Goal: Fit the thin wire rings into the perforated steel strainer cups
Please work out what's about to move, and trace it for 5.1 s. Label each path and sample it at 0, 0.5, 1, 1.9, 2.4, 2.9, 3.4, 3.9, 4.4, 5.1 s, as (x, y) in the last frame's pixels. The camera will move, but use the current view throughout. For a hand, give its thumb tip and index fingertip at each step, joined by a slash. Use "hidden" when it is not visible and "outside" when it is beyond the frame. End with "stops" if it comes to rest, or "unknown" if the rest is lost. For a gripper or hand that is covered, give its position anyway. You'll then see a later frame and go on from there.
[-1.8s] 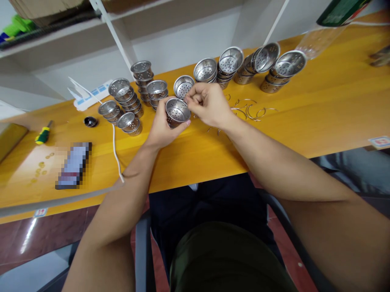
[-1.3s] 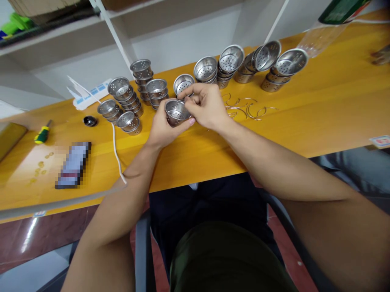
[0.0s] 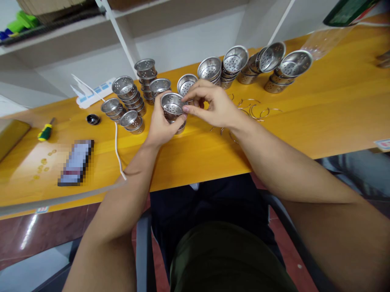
perforated steel strainer cup: (172, 106) (179, 108) (198, 103) (179, 108) stops
perforated steel strainer cup: hidden (179, 129) (175, 122) (179, 119) stops
perforated steel strainer cup: (130, 120) (130, 120) (130, 120) (130, 120) (131, 118) (140, 96) (176, 111) (174, 106) (179, 108) (182, 110)
thin wire ring: hidden hidden hidden (217, 129) (215, 122) (207, 86) (195, 92) (188, 97) (187, 99) (184, 103)
left hand: (187, 113)/(172, 88) (191, 122)/(176, 98) (181, 133)/(170, 102) (172, 112)/(162, 106) (142, 124)/(124, 114) (162, 109)/(135, 81) (192, 123)/(177, 100) (188, 119)/(172, 91) (194, 118)/(178, 93) (198, 129)/(180, 95)
right hand: (177, 116)/(180, 103) (177, 124)/(175, 97) (191, 118)/(191, 95) (224, 129)/(225, 127) (217, 120)/(216, 121) (200, 89)/(207, 88) (188, 91)/(189, 92) (178, 102)/(185, 103) (178, 105)/(181, 99) (179, 110)/(179, 107)

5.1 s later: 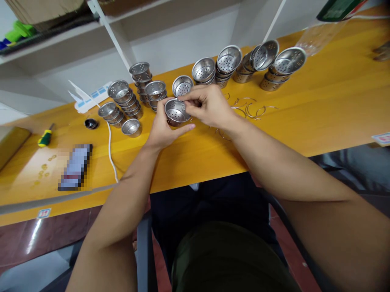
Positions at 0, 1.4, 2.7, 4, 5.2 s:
perforated steel strainer cup: (177, 112) (174, 111) (158, 96) (176, 106) hidden
perforated steel strainer cup: (132, 128) (132, 128) (132, 128) (143, 108) hidden
left hand: (195, 130)/(176, 97) (188, 125)/(175, 99) (169, 111)/(148, 88) (154, 121)/(137, 101) unknown
right hand: (175, 112)/(175, 109) (178, 125)/(184, 116) (183, 84)/(184, 82) unknown

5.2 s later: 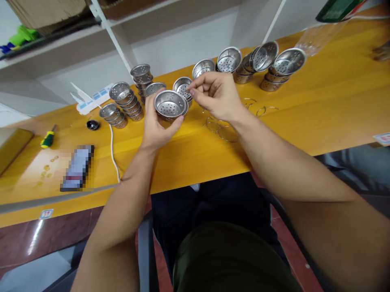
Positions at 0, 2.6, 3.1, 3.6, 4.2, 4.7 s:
thin wire ring: (186, 92) (174, 106) (175, 104) (172, 100) hidden hidden
right hand: (177, 91)/(186, 92) (168, 120)/(180, 107) (168, 118)/(181, 105) (168, 115)/(175, 95) (170, 121)/(167, 101) (170, 120)/(167, 107)

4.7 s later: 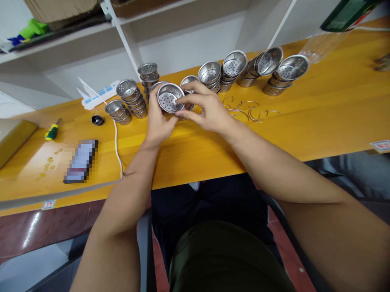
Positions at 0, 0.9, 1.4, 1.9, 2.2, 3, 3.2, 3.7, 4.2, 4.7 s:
perforated steel strainer cup: (171, 98) (174, 97) (177, 97) (277, 20) (216, 79) (181, 98) (180, 96) (180, 96) (182, 97) (185, 96)
perforated steel strainer cup: (160, 89) (160, 89) (160, 89) (160, 89) (160, 89) (160, 89) (160, 89) (160, 89) (158, 98) (154, 97)
left hand: (184, 112)/(165, 82) (186, 120)/(165, 84) (186, 117)/(165, 81) (187, 120)/(172, 92) (185, 117)/(177, 97) (184, 117)/(171, 103) (180, 115)/(171, 109) (174, 110)/(156, 95) (170, 109)/(151, 96) (171, 105)/(148, 92)
right hand: (174, 118)/(172, 106) (178, 113)/(173, 104) (183, 112)/(178, 102) (248, 49)/(226, 37) (209, 100)/(211, 88) (181, 118)/(182, 92) (180, 118)/(182, 106) (179, 130)/(175, 125) (182, 125)/(179, 122) (183, 123)/(180, 120)

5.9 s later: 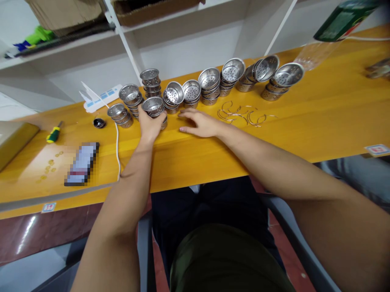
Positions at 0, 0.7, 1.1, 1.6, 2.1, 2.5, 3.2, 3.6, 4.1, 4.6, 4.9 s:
perforated steel strainer cup: (153, 106) (187, 116) (190, 107) (195, 117) stops
perforated steel strainer cup: hidden hidden (180, 121) (171, 111) (172, 109) (168, 111) (167, 105) (171, 112) (172, 108) (175, 111) (175, 112)
thin wire ring: hidden hidden hidden hidden (213, 127) (213, 127) (217, 103) (184, 99) (181, 100) (180, 104) (178, 107)
left hand: (169, 108)/(151, 103) (193, 135)/(184, 110) (195, 135)/(185, 114) (182, 124)/(168, 103) (180, 126)/(167, 99) (182, 124)/(164, 100) (182, 118)/(165, 91) (186, 123)/(169, 98) (186, 120)/(168, 94) (190, 127)/(173, 98) (190, 128)/(177, 100)
right hand: (178, 130)/(174, 118) (175, 131)/(176, 105) (186, 115)/(181, 93) (190, 128)/(188, 108) (221, 127)/(221, 131) (216, 125)/(217, 127) (220, 106)/(216, 107) (179, 100)/(180, 100) (178, 103)/(175, 95) (176, 106)/(174, 96) (173, 109)/(173, 104)

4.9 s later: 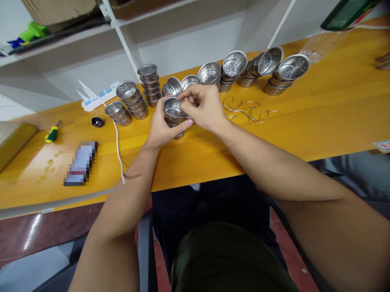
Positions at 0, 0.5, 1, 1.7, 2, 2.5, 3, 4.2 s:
perforated steel strainer cup: (174, 109) (172, 109) (170, 107) (171, 108) (171, 107) (168, 104) (154, 104) (155, 115)
short stack of steel strainer cups: (179, 135) (179, 135) (179, 135) (179, 135) (179, 135) (179, 135) (179, 135) (174, 125)
left hand: (190, 125)/(175, 97) (187, 125)/(174, 96) (183, 120)/(170, 95) (183, 122)/(171, 95) (183, 122)/(170, 94) (183, 114)/(166, 88) (168, 107)/(152, 92) (180, 137)/(175, 117)
right hand: (172, 106)/(172, 101) (174, 113)/(181, 108) (173, 119)/(179, 110) (174, 119)/(180, 112) (174, 118)/(180, 111) (170, 112)/(175, 100) (178, 98)/(178, 89) (214, 126)/(215, 122)

